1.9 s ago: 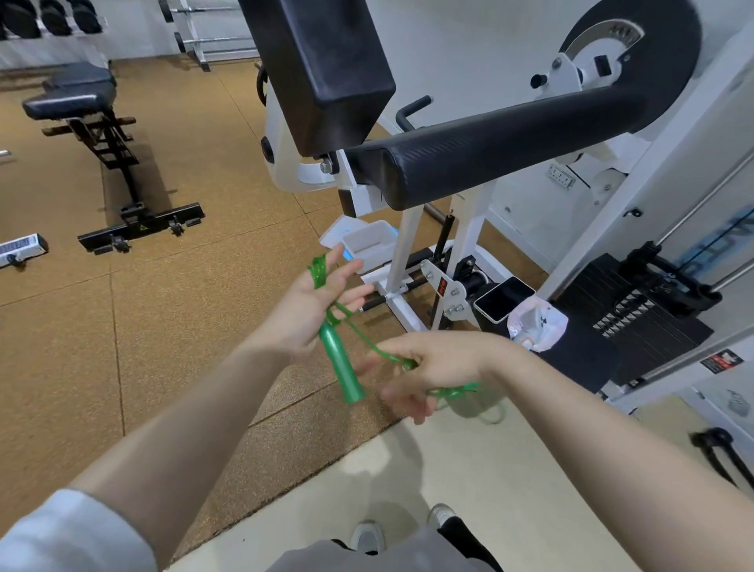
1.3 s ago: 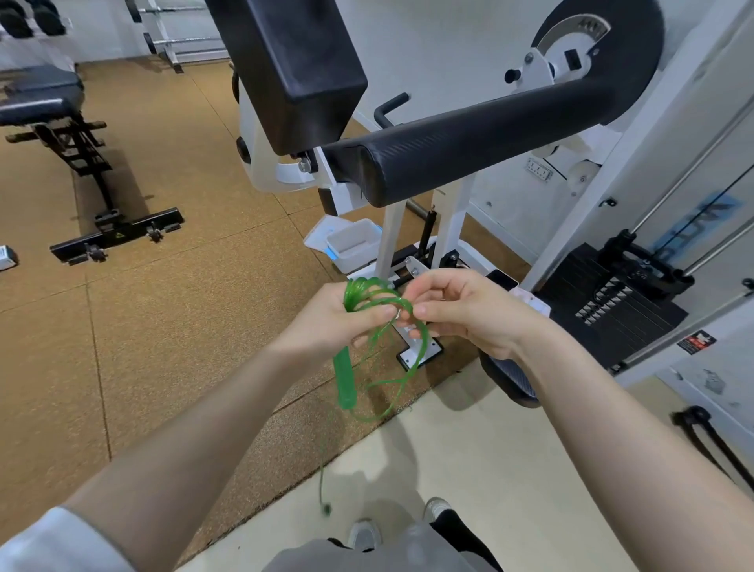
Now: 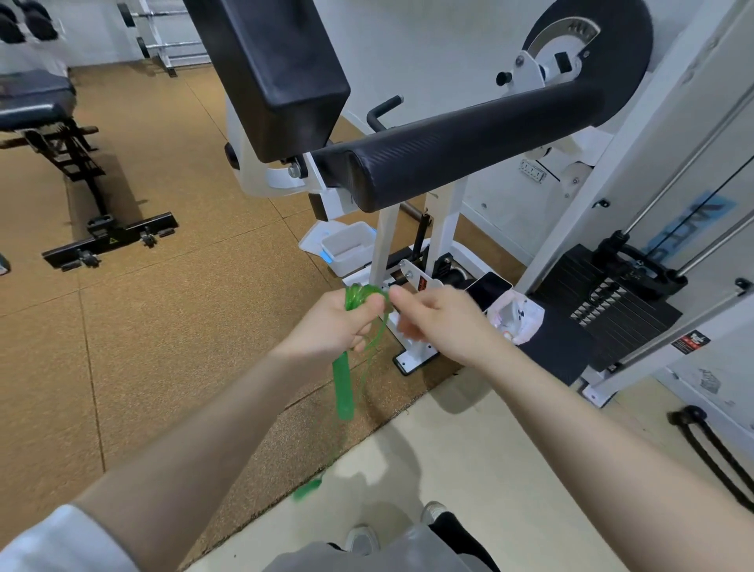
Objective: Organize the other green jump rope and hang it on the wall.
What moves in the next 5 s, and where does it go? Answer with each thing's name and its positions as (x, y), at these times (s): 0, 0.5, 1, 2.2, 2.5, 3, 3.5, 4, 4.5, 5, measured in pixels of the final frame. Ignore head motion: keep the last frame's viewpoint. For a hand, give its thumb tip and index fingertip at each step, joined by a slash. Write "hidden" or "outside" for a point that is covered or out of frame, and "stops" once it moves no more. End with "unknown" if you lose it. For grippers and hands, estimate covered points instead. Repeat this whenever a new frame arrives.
translucent green jump rope: (359, 316) (311, 318) (335, 285) (364, 317) (337, 296) (371, 314) (396, 331) (443, 304) (629, 320) (698, 275)
left hand: (385, 302)/(383, 318) (288, 269)/(297, 281) (340, 239)/(348, 258) (381, 269)/(418, 323) (354, 262)/(354, 237) (410, 274)/(439, 268) (434, 272)/(455, 309) (460, 259)/(453, 246) (610, 261)/(645, 338) (740, 257)/(747, 250)
right hand: (387, 287)/(408, 325) (459, 306)/(453, 323) (462, 322)/(446, 314) (393, 268)/(396, 286) (387, 379)/(375, 384) (388, 319)/(385, 346) (450, 263)/(448, 278) (482, 362)/(472, 360) (692, 243)/(708, 252) (704, 316)/(698, 327)

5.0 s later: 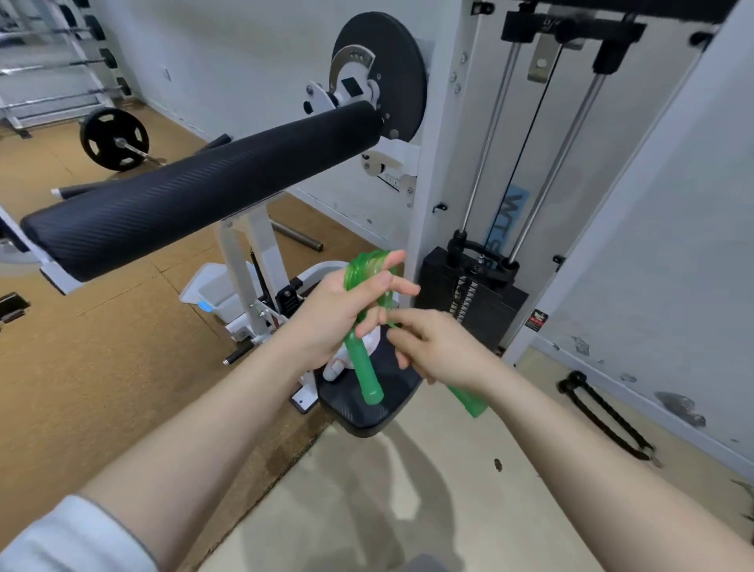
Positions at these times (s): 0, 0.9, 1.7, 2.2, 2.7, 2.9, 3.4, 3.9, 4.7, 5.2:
translucent green jump rope: (368, 295) (495, 346) (529, 309) (554, 320) (588, 305) (638, 298) (704, 263) outside outside outside
left hand: (385, 274)/(405, 263) (524, 320)/(501, 350) (527, 269)/(550, 279) (546, 281)/(558, 303) (604, 257)/(609, 283) (648, 257)/(644, 291) (723, 220)/(704, 251) outside outside outside
right hand: (391, 332)/(382, 347) (502, 347)/(490, 352) (539, 308)/(534, 311) (638, 272)/(644, 269) (614, 299)/(592, 273) (639, 284)/(667, 230) outside/(670, 302) outside outside unknown

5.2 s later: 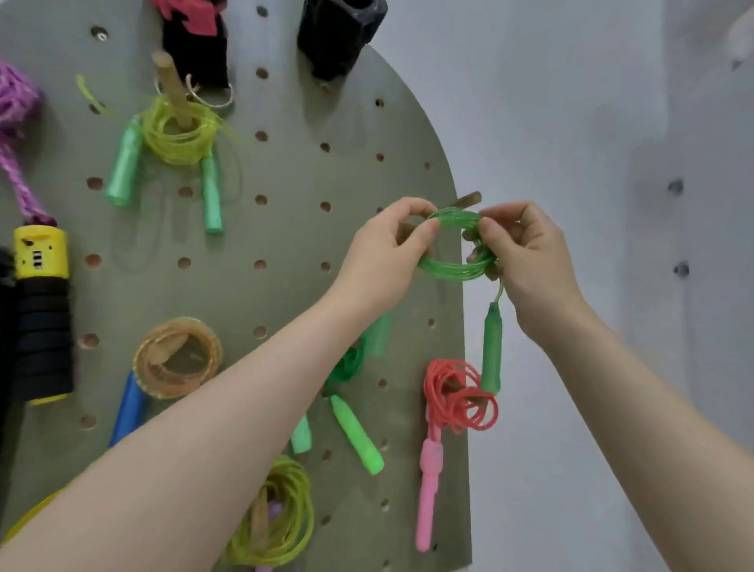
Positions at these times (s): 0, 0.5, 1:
translucent green jump rope: (455, 250) (465, 199) (455, 222)
left hand: (435, 217)/(445, 215) (446, 173)/(454, 177) (444, 193)/(446, 193)
right hand: (483, 219)/(484, 218) (480, 171)/(482, 172) (468, 209)/(472, 200)

